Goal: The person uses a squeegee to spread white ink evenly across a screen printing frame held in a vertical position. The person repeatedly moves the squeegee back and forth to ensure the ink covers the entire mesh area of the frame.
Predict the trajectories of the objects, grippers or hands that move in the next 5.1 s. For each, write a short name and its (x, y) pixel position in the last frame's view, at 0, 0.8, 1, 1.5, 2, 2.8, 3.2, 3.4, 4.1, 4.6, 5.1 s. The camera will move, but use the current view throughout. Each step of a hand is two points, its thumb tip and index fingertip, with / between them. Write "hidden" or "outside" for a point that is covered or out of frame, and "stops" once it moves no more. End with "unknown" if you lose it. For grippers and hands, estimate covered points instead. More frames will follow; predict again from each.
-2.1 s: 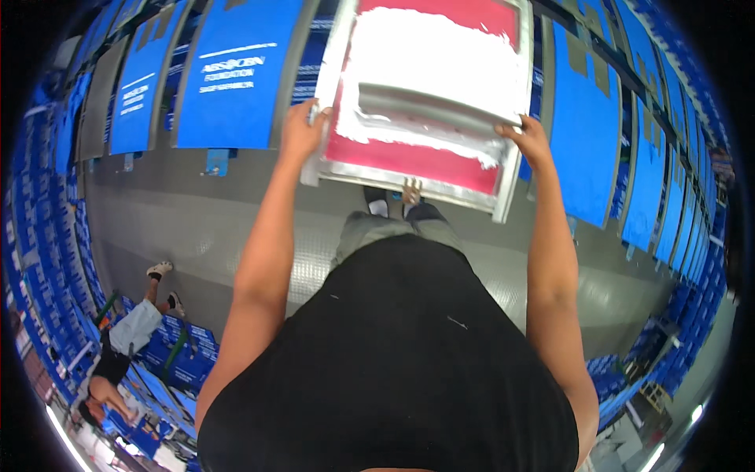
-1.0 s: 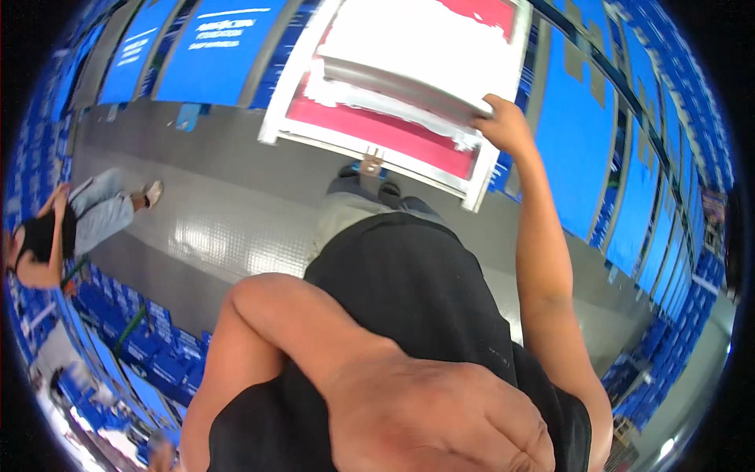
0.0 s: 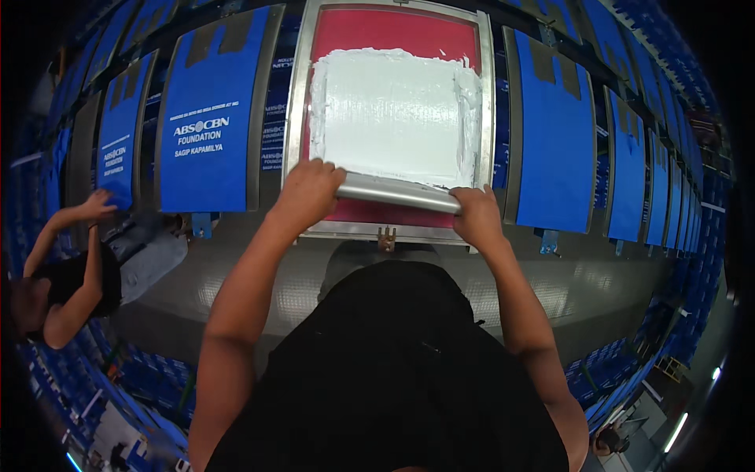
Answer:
metal squeegee: (395, 192) (396, 203) (397, 199) (398, 74) (397, 95) (395, 184) (396, 73) (386, 46) (381, 75) (385, 179) (404, 142)
left hand: (334, 188)/(335, 179) (334, 208)/(333, 196) (336, 212)/(338, 199) (353, 87)/(340, 75) (343, 106)/(341, 95) (331, 177)/(335, 167) (348, 83)/(341, 70) (337, 64)/(320, 45) (395, 249)/(391, 267) (387, 249)/(375, 263) (280, 166)/(273, 161)
right hand: (465, 208)/(456, 192) (467, 213)/(455, 194) (466, 212)/(455, 198) (459, 90)/(451, 79) (461, 118)/(452, 105) (463, 186)/(452, 171) (459, 91)/(447, 79) (468, 60)/(454, 47) (439, 92)/(420, 74) (450, 192)/(452, 171) (466, 155)/(468, 146)

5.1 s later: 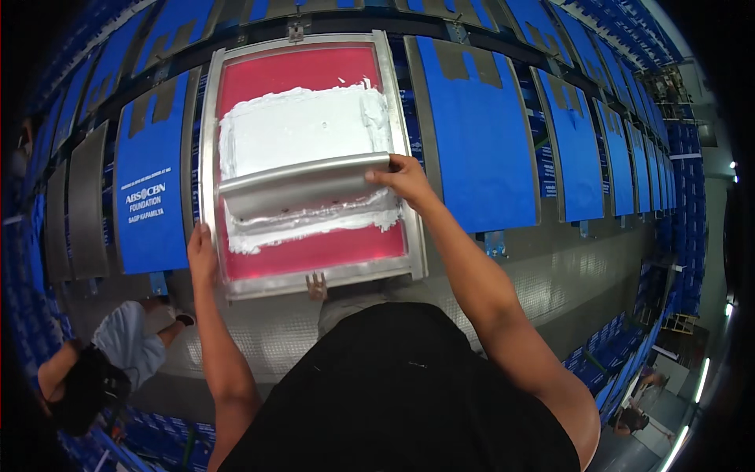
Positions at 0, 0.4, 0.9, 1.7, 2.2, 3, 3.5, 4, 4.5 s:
aluminum screen printing frame with red mesh: (307, 159) (455, 148) (467, 157) stops
metal squeegee: (307, 182) (474, 178) (487, 178) (482, 174) (500, 169) (498, 232) (488, 187) (488, 164) (485, 148)
left hand: (207, 227)/(204, 222) (365, 202)/(352, 194) (399, 200)/(384, 196) (396, 201)/(375, 194) (460, 176)/(457, 165) (459, 243)/(463, 229) (448, 192)/(441, 175) (451, 172)/(445, 157) (454, 158)/(443, 142)
right hand: (370, 179)/(374, 168) (526, 186)/(524, 175) (536, 180)/(533, 168) (531, 186)/(528, 174) (540, 176)/(532, 167) (535, 227)/(526, 215) (532, 181)/(519, 172) (531, 166)/(519, 157) (529, 161)/(515, 150)

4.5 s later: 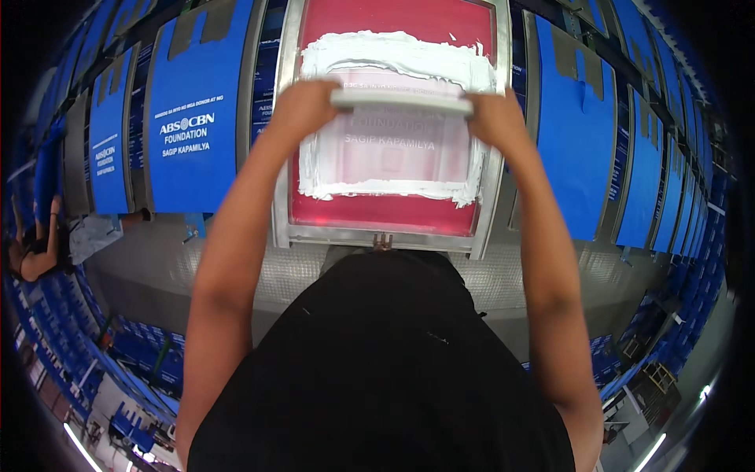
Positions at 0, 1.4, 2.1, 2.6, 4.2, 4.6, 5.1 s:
aluminum screen printing frame with red mesh: (395, 111) (392, 113) (400, 112) (432, 121) (563, 154) stops
metal squeegee: (401, 103) (384, 61) (401, 163) (440, 159) (559, 208) (593, 148) (575, 230)
left hand: (344, 115)/(335, 95) (391, 258)/(387, 275) (344, 231)/(334, 233) (296, 184)/(284, 174) (560, 226)/(564, 198) (562, 143)/(564, 131) (541, 235)/(549, 222)
right hand: (478, 129)/(462, 110) (449, 81)/(427, 57) (471, 180)/(476, 158) (516, 173)/(518, 157) (601, 223)/(603, 209) (619, 167)/(616, 158) (603, 237)/(600, 225)

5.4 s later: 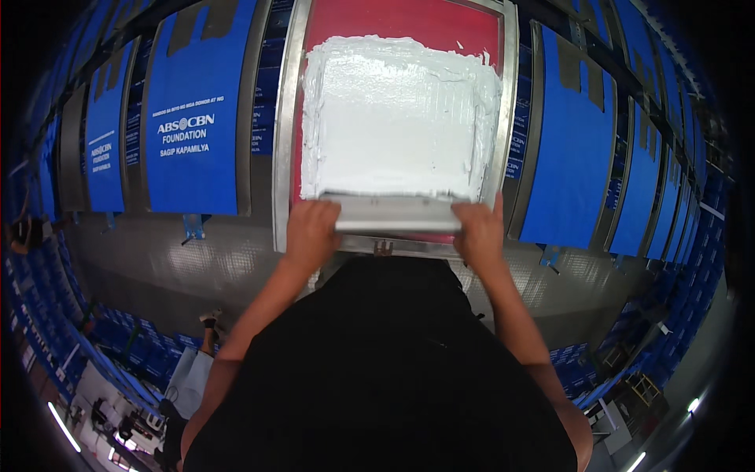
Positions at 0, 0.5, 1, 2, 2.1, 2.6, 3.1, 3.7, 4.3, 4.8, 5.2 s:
aluminum screen printing frame with red mesh: (399, 114) (399, 114) (399, 114) (399, 114) (399, 114) (399, 114) (396, 109) (396, 111) (384, 126) (404, 111) (393, 122)
metal squeegee: (396, 215) (393, 211) (395, 194) (396, 166) (395, 207) (406, 49) (388, 34) (372, 207) (389, 143) (415, 154) (403, 152)
left hand: (332, 217)/(338, 197) (319, 206)/(330, 185) (324, 184)/(331, 164) (332, 161)/(333, 140) (327, 202)/(339, 180) (340, 55)/(326, 30) (386, 259)/(382, 269) (388, 251)/(383, 263) (267, 163)/(257, 157) (283, 162)/(279, 149) (273, 168)/(265, 157)
right hand: (467, 218)/(456, 201) (471, 210)/(457, 193) (474, 194)/(461, 172) (476, 178)/(463, 156) (469, 215)/(457, 191) (487, 69)/(473, 51) (454, 49)/(438, 28) (441, 225)/(433, 202) (467, 161)/(468, 150) (491, 185)/(497, 166) (483, 176)/(488, 154)

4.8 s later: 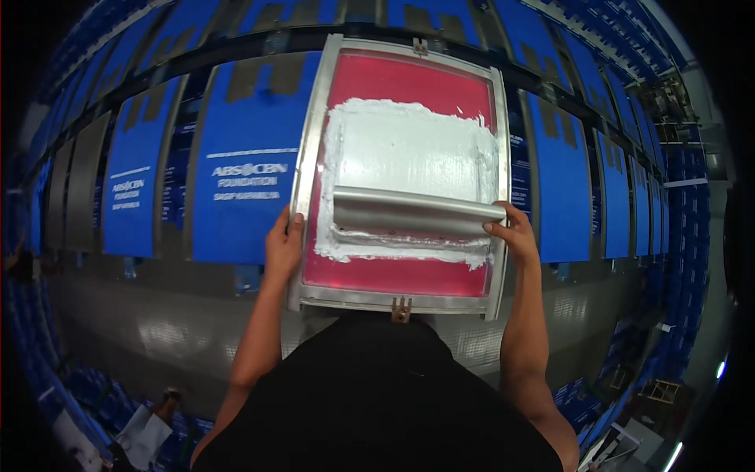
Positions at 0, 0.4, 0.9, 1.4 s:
aluminum screen printing frame with red mesh: (407, 171) (399, 182) (405, 204) (409, 180)
metal squeegee: (418, 210) (406, 209) (408, 206) (414, 262)
left hand: (298, 215)/(292, 206) (288, 220)/(278, 212) (296, 215)/(287, 207) (359, 267)/(361, 246)
right hand: (487, 228)/(489, 212) (478, 223)/(480, 205) (477, 221)/(477, 205) (475, 267)/(465, 249)

